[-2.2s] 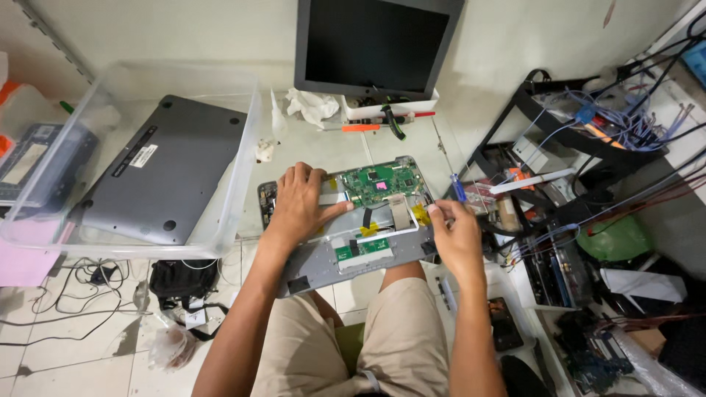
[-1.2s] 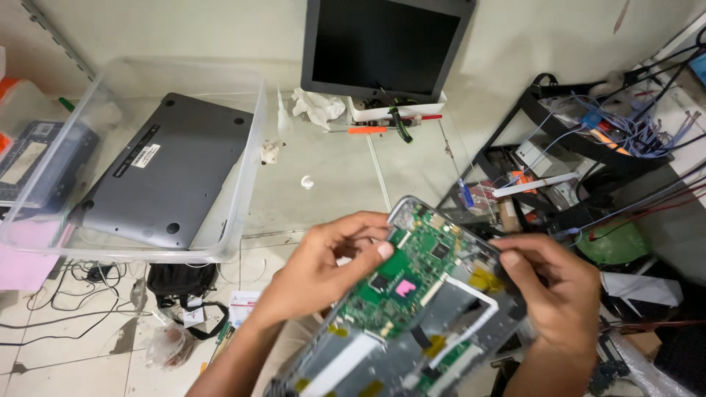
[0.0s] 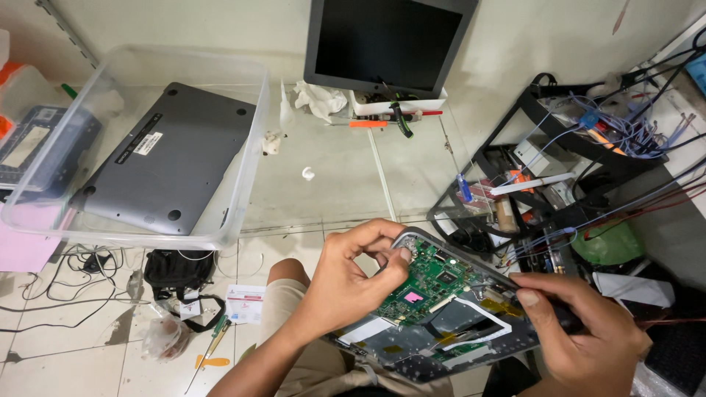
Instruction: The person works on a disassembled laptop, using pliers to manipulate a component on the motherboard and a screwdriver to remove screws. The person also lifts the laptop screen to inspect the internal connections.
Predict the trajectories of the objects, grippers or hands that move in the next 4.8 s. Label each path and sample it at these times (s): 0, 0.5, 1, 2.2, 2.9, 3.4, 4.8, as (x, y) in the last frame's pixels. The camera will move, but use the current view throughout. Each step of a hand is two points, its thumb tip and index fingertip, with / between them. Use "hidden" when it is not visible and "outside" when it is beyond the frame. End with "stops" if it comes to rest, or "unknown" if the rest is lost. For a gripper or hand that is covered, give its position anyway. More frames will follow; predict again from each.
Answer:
laptop keyboard base with exposed motherboard: (436, 312) (435, 316) (375, 316) (304, 203) (300, 213) (328, 246) (352, 290)
green and black pliers: (398, 115) (398, 115) (398, 115) (398, 115) (402, 97) (466, 76) (444, 230)
left hand: (408, 254)/(407, 245) (407, 258)/(405, 256) (359, 246)/(400, 220) (345, 133)/(370, 105) (329, 143)/(351, 112) (348, 195)/(365, 154) (370, 249)/(382, 197)
right hand: (524, 283)/(524, 276) (525, 288)/(517, 274) (472, 248)/(469, 239) (418, 128)/(419, 120) (398, 109)/(405, 106) (480, 81)/(468, 93) (444, 254)/(429, 264)

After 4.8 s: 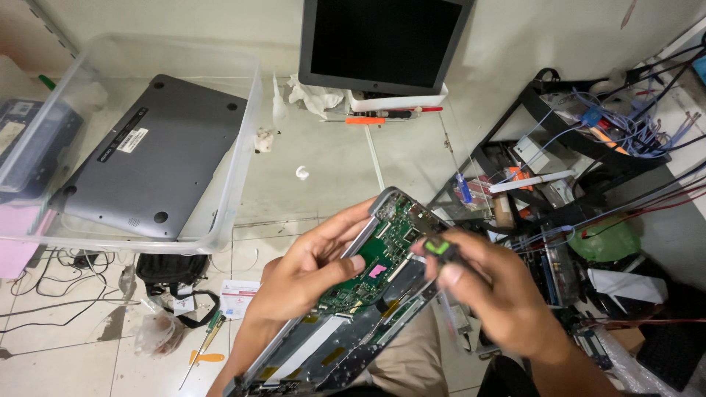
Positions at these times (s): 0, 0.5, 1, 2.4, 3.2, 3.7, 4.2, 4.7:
laptop keyboard base with exposed motherboard: (344, 307) (350, 308) (352, 314) (368, 300) (375, 281) (375, 281) (374, 272) (370, 269)
green and black pliers: (443, 251) (434, 249) (435, 253) (410, 251) (397, 271) (398, 274) (394, 270) (386, 272)
left hand: (364, 262)/(376, 206) (367, 272)/(384, 211) (368, 277)/(384, 215) (363, 272)/(359, 211) (372, 272)/(357, 216) (370, 273)/(357, 223) (364, 271)/(350, 220) (361, 273)/(347, 223)
right hand: (443, 270)/(426, 278) (434, 254)/(449, 225) (433, 258)/(446, 226) (410, 261)/(428, 246) (389, 284)/(402, 262) (391, 282)/(402, 267) (382, 279)/(385, 281) (383, 295)/(386, 303)

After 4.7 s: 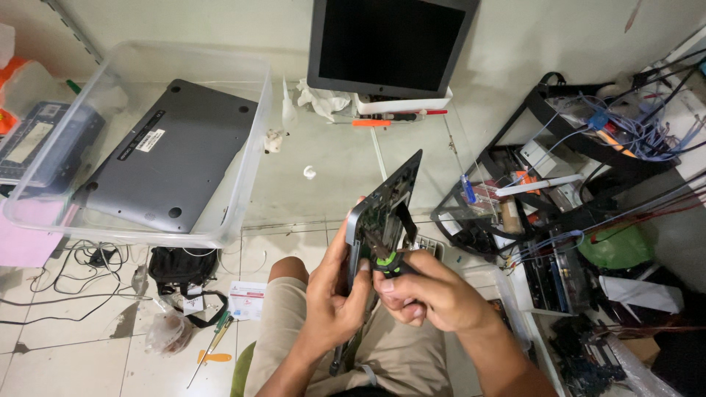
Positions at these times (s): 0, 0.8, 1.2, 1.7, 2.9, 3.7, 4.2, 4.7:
laptop keyboard base with exposed motherboard: (373, 259) (383, 275) (402, 304) (406, 326) (420, 309) stops
green and black pliers: (387, 261) (404, 272) (503, 263) (565, 206) (563, 267) (565, 274) stops
left hand: (364, 263)/(351, 215) (374, 279)/(362, 225) (374, 280)/(360, 224) (362, 285)/(359, 230) (376, 252)/(380, 256) (376, 255)/(381, 254) (374, 257)/(386, 254) (376, 261)/(382, 261)
right hand: (385, 285)/(388, 294) (389, 288)/(383, 283) (478, 289)/(473, 280) (541, 222)/(526, 198) (521, 274)/(516, 264) (521, 279)/(515, 269) stops

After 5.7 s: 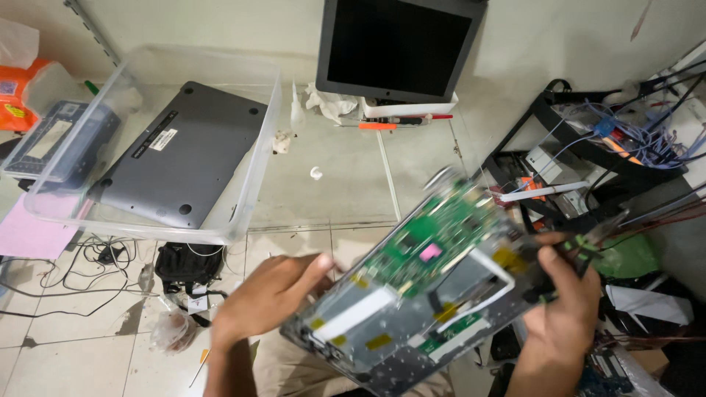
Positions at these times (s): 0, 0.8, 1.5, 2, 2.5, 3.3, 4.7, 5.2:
laptop keyboard base with exposed motherboard: (414, 292) (371, 210) (362, 219) (370, 204) (376, 194) (369, 194) (394, 306) (389, 273)
green and black pliers: (576, 251) (517, 215) (263, 129) (200, 161) (214, 161) stops
gray-framed laptop screen: (398, 46) (398, 46) (398, 46) (398, 46) (398, 46) (404, 46) (382, 185) (375, 181)
left hand: (327, 257)/(341, 286) (289, 223)/(277, 200) (305, 214)/(297, 196) (306, 214)/(301, 199) (311, 183)/(295, 169) (296, 180)/(288, 169) (302, 265)/(310, 238) (299, 232)/(306, 214)
right hand: (548, 255)/(544, 244) (507, 209)/(496, 207) (263, 145)/(268, 133) (200, 176)/(203, 150) (473, 69)/(474, 74) (481, 45)/(477, 67) (463, 174)/(460, 173) (449, 181)/(449, 178)

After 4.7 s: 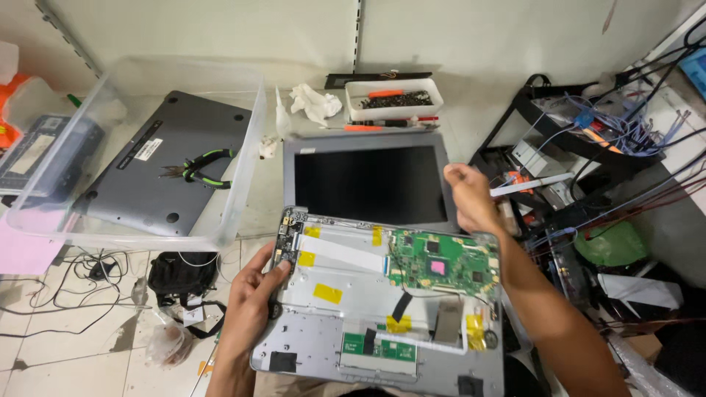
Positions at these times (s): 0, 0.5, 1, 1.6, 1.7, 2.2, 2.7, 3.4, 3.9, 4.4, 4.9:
laptop keyboard base with exposed motherboard: (381, 300) (376, 269) (374, 244) (364, 193) (359, 177) (357, 119) (357, 111) (359, 106) (358, 99) stops
left hand: (287, 265)/(295, 238) (284, 232)/(291, 214) (283, 216)/(288, 200) (265, 178)/(271, 172) (259, 167)/(274, 161) (278, 157)/(265, 141) (279, 151)/(264, 129) (284, 152)/(274, 134) (285, 154)/(275, 136) stops
right hand: (447, 169)/(444, 168) (432, 176)/(433, 173) (467, 179)/(459, 146) (430, 209)/(425, 168) (432, 178)/(423, 160) (428, 138)/(427, 138) (428, 139)/(425, 129) (423, 149)/(421, 135) stops

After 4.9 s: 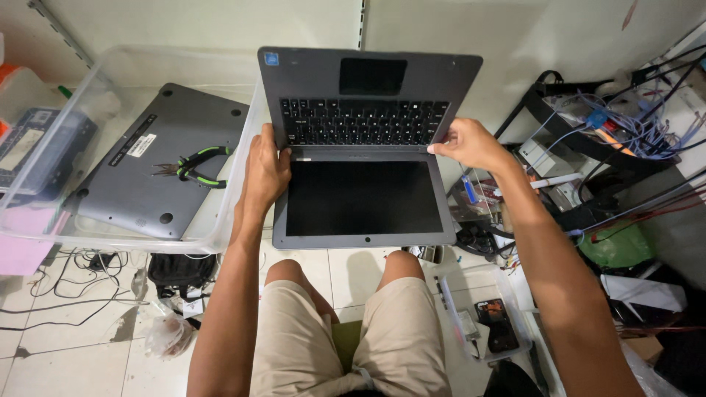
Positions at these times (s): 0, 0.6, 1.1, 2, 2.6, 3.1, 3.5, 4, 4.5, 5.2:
laptop keyboard base with exposed motherboard: (366, 100) (369, 110) (373, 109) (375, 116) (378, 167) (379, 181) (379, 193) (374, 200) (373, 202) (371, 143)
gray-framed laptop screen: (362, 197) (361, 197) (373, 202) (375, 201) (376, 209) (378, 235) (378, 235) (382, 253) (380, 186) (376, 76)
left hand: (286, 154)/(277, 141) (287, 152)/(279, 138) (294, 161)/(286, 155) (289, 157)/(285, 155) (293, 167)/(298, 145) (302, 213)/(299, 178) (300, 240)/(295, 193) (305, 262)/(291, 200) (292, 177)/(283, 182) (270, 125)/(271, 99)
right hand: (433, 150)/(432, 139) (435, 153)/(437, 145) (436, 150)/(435, 143) (445, 151)/(445, 144) (441, 167)/(437, 151) (446, 152)/(443, 143) (463, 170)/(463, 167) (456, 220)/(461, 210) (459, 221)/(461, 208) (470, 176)/(471, 157)

